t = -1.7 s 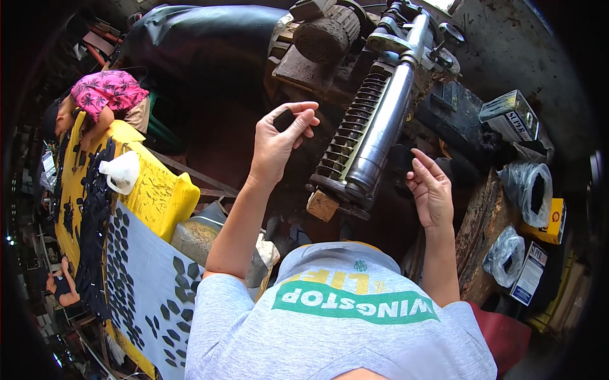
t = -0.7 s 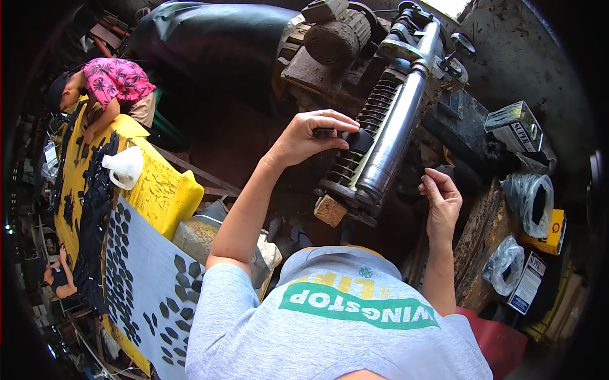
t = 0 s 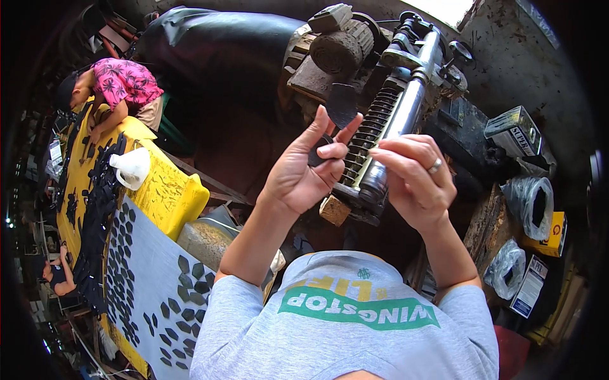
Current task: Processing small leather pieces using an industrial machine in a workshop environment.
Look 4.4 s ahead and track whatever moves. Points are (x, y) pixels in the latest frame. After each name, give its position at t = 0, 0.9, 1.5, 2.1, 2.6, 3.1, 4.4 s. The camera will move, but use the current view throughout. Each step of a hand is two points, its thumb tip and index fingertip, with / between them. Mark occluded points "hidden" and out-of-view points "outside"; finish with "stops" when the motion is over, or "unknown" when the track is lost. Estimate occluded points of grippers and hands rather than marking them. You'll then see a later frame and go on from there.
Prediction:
black pentagonal leather piece: (342, 104) (456, 155) (401, 178) (361, 147) (341, 133) (205, 138) (134, 252)
black pentagonal leather piece: (320, 152) (316, 143) (315, 139) (321, 139) (295, 138) (215, 177) (164, 244)
left hand: (314, 109)/(331, 125) (315, 114)/(323, 111) (340, 141)/(344, 130) (346, 152)/(355, 137) (326, 138)/(330, 129) (200, 162)/(208, 146) (149, 236)/(158, 225)
right hand: (391, 165)/(384, 151) (463, 161)/(467, 159) (416, 173)/(418, 170) (428, 198)/(431, 194) (418, 200)/(420, 196) (382, 206)/(382, 201) (335, 217)/(333, 210)

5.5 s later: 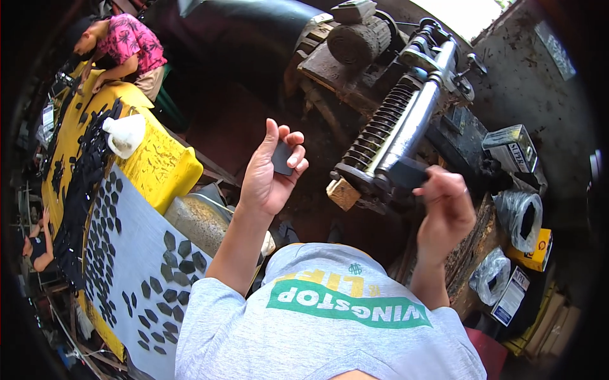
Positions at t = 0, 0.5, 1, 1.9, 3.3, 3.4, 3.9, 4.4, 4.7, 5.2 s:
black pentagonal leather piece: (407, 174) (414, 165) (376, 136) (384, 94) (413, 166) (406, 175) (376, 133) (375, 132) (368, 117) (156, 151)
black pentagonal leather piece: (283, 159) (310, 138) (332, 123) (343, 151) (309, 119) (314, 121) (332, 124) (333, 122) (322, 114) hidden
left hand: (268, 125)/(285, 135) (353, 128)/(358, 117) (359, 139)/(367, 126) (352, 106)/(359, 120) (343, 116)/(344, 108) (348, 121)/(350, 112) (361, 140)/(371, 123) (361, 137)/(371, 122) (349, 122)/(356, 112) (165, 161)/(171, 156)
right hand: (422, 184)/(427, 178) (426, 165)/(426, 160) (426, 170)/(427, 167) (395, 152)/(394, 134) (428, 179)/(432, 176) (420, 175)/(424, 171) (424, 184)/(428, 182) (421, 189)/(425, 188) (418, 189)/(422, 188) (409, 202)/(412, 196)

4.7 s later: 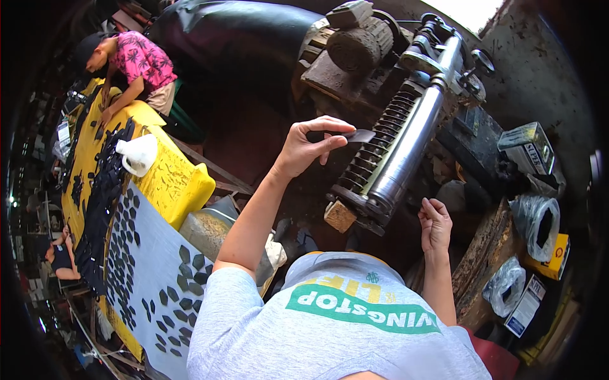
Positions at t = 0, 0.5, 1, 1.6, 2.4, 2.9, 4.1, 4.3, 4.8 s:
black pentagonal leather piece: (361, 136) (160, 183) (133, 261) stops
left hand: (343, 142)/(350, 130) (173, 186)/(179, 181) (138, 258)/(143, 258) (135, 253)/(139, 256) (138, 255)/(141, 256) (131, 255)/(140, 259) (144, 257)/(144, 258) (146, 254)/(144, 253) (153, 232)/(150, 230)
right hand: (426, 201)/(431, 200) (422, 210)/(425, 204) (419, 211)/(418, 207) (423, 224)/(422, 220) (421, 223)/(420, 220) (413, 225)/(413, 221) (400, 229)/(400, 228) stops

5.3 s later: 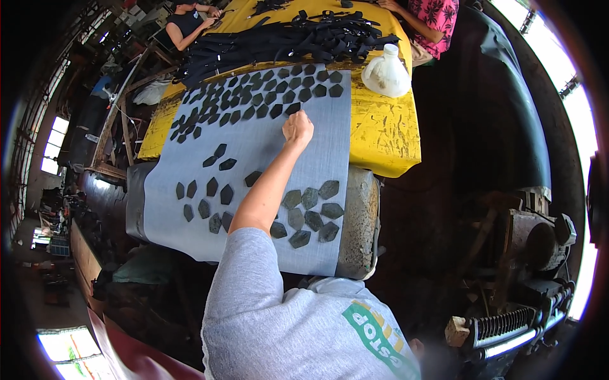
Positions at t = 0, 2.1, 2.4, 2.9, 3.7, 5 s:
black pentagonal leather piece: hidden (478, 356) (490, 330) (500, 314) (533, 331) (498, 328)
left hand: (306, 117)/(304, 118) (503, 303)/(510, 300) (494, 311)/(507, 312) (494, 307)/(506, 307) (525, 325)/(520, 335) (496, 312)/(511, 310)
right hand: (415, 340)/(416, 340) (479, 366)/(484, 359) (479, 360)/(483, 354) (475, 375)/(480, 371) (501, 354)/(517, 352) (473, 363)/(474, 365)

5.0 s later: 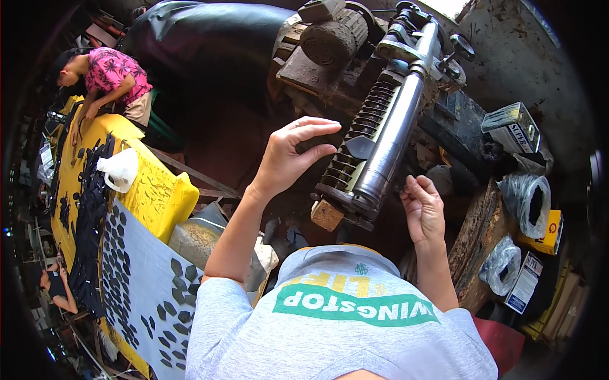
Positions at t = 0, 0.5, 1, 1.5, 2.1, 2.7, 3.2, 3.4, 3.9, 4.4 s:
black pentagonal leather piece: (359, 147) (355, 145) (351, 139) (197, 150) (131, 243) (128, 250) (128, 250) (128, 250) (128, 250) hidden
left hand: (332, 148)/(338, 125) (339, 149)/(358, 132) (337, 148)/(353, 129) (195, 156)/(209, 144) (134, 244)/(136, 246) (131, 252)/(131, 250) (154, 228)/(144, 229) (153, 222)/(140, 226) (144, 222)/(134, 228) (176, 188)/(182, 199)

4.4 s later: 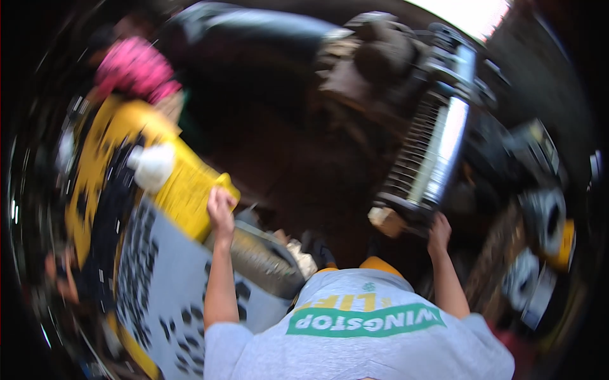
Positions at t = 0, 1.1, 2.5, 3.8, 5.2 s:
stack of black leather pieces: hidden hidden (449, 217) (334, 173) (412, 193)
black pentagonal leather piece: hidden hidden hidden (441, 191) (454, 185)
left hand: (221, 188)/(227, 201) (391, 218)/(385, 221) (441, 194)/(456, 198) (355, 168)/(352, 157) (436, 194)/(454, 175)
right hand: (436, 212)/(432, 210) (542, 235)/(546, 224) (458, 229)/(464, 217) (451, 192)/(450, 186) (471, 196)/(477, 193)

